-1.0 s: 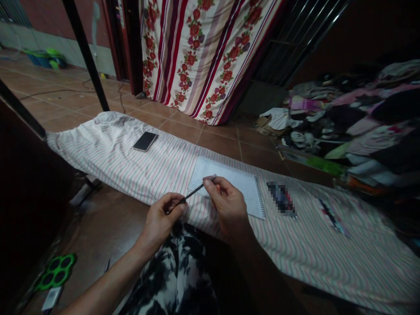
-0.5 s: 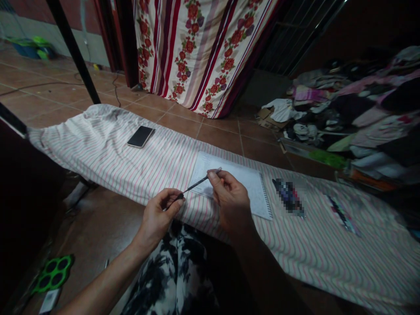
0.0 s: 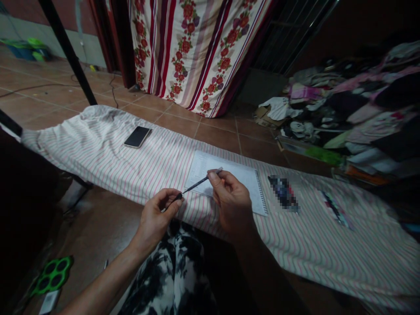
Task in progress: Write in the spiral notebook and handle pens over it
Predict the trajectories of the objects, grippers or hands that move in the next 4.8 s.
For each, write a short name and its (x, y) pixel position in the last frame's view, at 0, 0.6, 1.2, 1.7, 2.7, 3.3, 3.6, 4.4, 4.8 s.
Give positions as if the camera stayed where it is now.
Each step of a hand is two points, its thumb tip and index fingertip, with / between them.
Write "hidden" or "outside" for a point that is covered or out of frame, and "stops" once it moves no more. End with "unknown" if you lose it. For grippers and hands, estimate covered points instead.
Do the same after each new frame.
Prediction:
black pen barrel: (172, 202) (176, 212) (168, 241) (155, 303) outside outside outside hidden hidden
thin black pen refill: (198, 183) (203, 193) (206, 225) (201, 312) hidden hidden hidden hidden hidden
left hand: (184, 201)/(180, 195) (189, 211)/(187, 205) (188, 245)/(186, 231) outside/(182, 284) unknown
right hand: (211, 172)/(209, 176) (216, 182)/(214, 184) (221, 215)/(215, 209) (223, 305)/(211, 272) unknown

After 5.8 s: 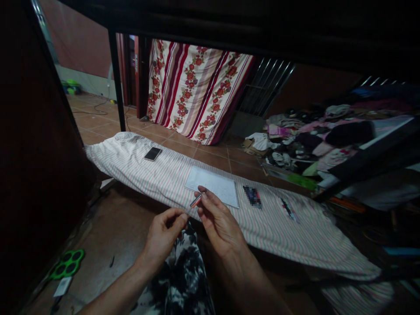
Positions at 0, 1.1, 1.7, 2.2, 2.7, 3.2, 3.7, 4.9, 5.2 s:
rose-gold pen cap: (196, 200) (194, 205) (194, 205) (191, 210) (192, 212) (192, 211) (189, 210) (192, 218) (191, 213)
left hand: (191, 215)/(191, 220) (182, 215)/(186, 216) (179, 214)/(183, 213) (181, 216)/(184, 212) (182, 219)/(189, 212) (183, 217)/(188, 212) (183, 219)/(184, 212) (183, 226)/(185, 224) (182, 224)/(182, 223)
right hand: (201, 194)/(201, 189) (201, 201)/(201, 196) (200, 204)/(199, 197) (197, 211)/(195, 201) (196, 212)/(193, 205) (196, 208)/(194, 208) (195, 206)/(192, 202) (195, 208)/(203, 224) (194, 208)/(190, 201)

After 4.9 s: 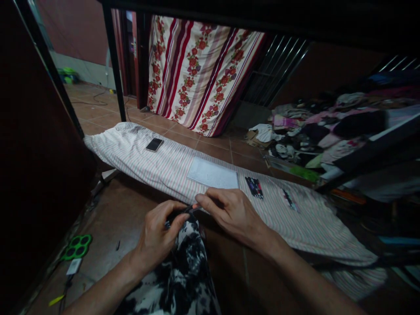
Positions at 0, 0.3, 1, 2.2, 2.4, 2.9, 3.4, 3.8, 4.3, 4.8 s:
black pen barrel: (178, 214) (178, 210) (178, 213) (179, 212) (181, 212) (181, 211) (181, 212) (186, 212) (180, 219) (174, 233)
rose-gold pen cap: (195, 206) (194, 200) (193, 206) (192, 201) (192, 207) (190, 209) (191, 210) (197, 204) (207, 207) (199, 217)
left hand: (187, 213)/(188, 211) (185, 211)/(185, 210) (186, 215)/(186, 214) (186, 214)/(185, 214) (188, 216)/(187, 217) (189, 218)/(187, 218) (189, 218)/(185, 216) (191, 214)/(191, 211) (173, 212)/(190, 224) (175, 234)/(180, 245)
right hand: (198, 196)/(206, 212) (198, 196)/(194, 189) (196, 200)/(207, 212) (198, 208)/(190, 193) (200, 209)/(191, 205) (195, 206)/(194, 206) (194, 203)/(193, 207) (200, 197)/(194, 200) (207, 203)/(205, 200) (201, 218)/(196, 207)

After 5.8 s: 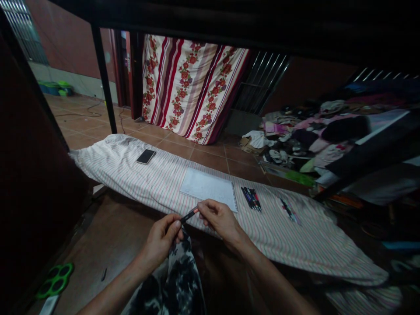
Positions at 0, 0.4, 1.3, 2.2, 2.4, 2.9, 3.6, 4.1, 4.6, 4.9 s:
black pen barrel: (184, 219) (192, 198) (196, 186) (197, 187) (197, 187) (198, 187) (195, 187) (198, 184) (195, 186) (193, 187)
rose-gold pen cap: (196, 210) (202, 192) (203, 183) (202, 183) (202, 183) (204, 183) (207, 180) (213, 181) (205, 184) (204, 185)
left hand: (185, 219)/(185, 226) (191, 198)/(190, 208) (195, 188)/(196, 189) (196, 188)/(195, 192) (196, 188)/(197, 193) (197, 188)/(197, 191) (195, 188)/(195, 193) (199, 186)/(199, 191) (196, 187)/(196, 191) (194, 188)/(193, 192)
right hand: (196, 202)/(196, 212) (202, 189)/(199, 188) (204, 179)/(206, 182) (203, 180)/(203, 182) (204, 181)/(203, 182) (204, 180)/(204, 183) (209, 178)/(209, 179) (214, 181)/(215, 177) (206, 182)/(208, 181) (205, 183)/(206, 182)

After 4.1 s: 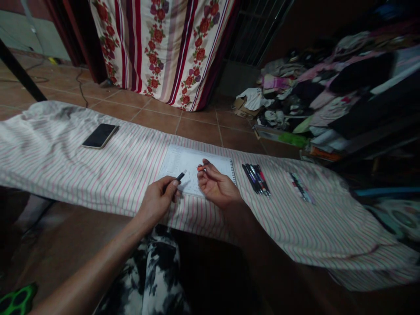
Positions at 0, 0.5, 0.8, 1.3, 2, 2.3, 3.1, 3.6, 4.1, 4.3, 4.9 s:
black pen barrel: (178, 179) (172, 182) (170, 183) (169, 187) (172, 237) outside (177, 237) (178, 196) (172, 191) (169, 189) (165, 188)
rose-gold pen cap: (203, 169) (192, 171) stops
thin black pen refill: hidden hidden hidden hidden hidden hidden (195, 226) (194, 181) (197, 170) (197, 166) (191, 166)
left hand: (179, 183)/(180, 190) (173, 185)/(174, 191) (171, 186)/(171, 192) (170, 190)/(171, 199) (175, 246)/(184, 242) outside/(175, 300) (184, 246)/(187, 242) (181, 201)/(183, 203) (174, 196)/(176, 198) (171, 194)/(173, 197) (167, 193)/(168, 194)
right hand: (205, 169)/(206, 161) (193, 167)/(196, 165) (192, 168)/(194, 166) (197, 172)/(197, 168) (182, 225)/(183, 216) unknown

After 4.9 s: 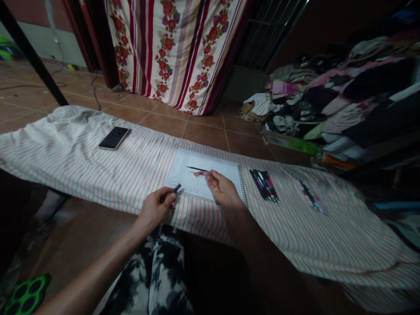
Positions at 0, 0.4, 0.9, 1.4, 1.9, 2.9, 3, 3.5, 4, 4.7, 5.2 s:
black pen barrel: (175, 190) (170, 192) (168, 199) (167, 198) (168, 198) (169, 196) (169, 196) (169, 196) (166, 194) (162, 208) (168, 224)
thin black pen refill: (199, 170) (194, 172) (190, 166) (186, 168) (179, 175) (176, 180) (176, 181) (176, 181) (183, 177) (183, 189) (186, 208)
left hand: (177, 194)/(178, 195) (172, 197)/(174, 198) (171, 203)/(173, 203) (166, 202)/(170, 198) (165, 202)/(169, 198) (168, 200)/(169, 199) (168, 200)/(170, 199) (168, 201)/(170, 199) (164, 199)/(167, 196) (163, 215)/(168, 206) (166, 233)/(173, 223)
right hand: (210, 171)/(213, 172) (206, 167)/(208, 167) (200, 166)/(201, 163) (198, 166)/(196, 166) (186, 169)/(180, 171) (175, 177)/(173, 180) (175, 178)/(172, 180) (175, 178)/(173, 182) (186, 174)/(182, 176) (174, 201)/(174, 187) (176, 219)/(179, 206)

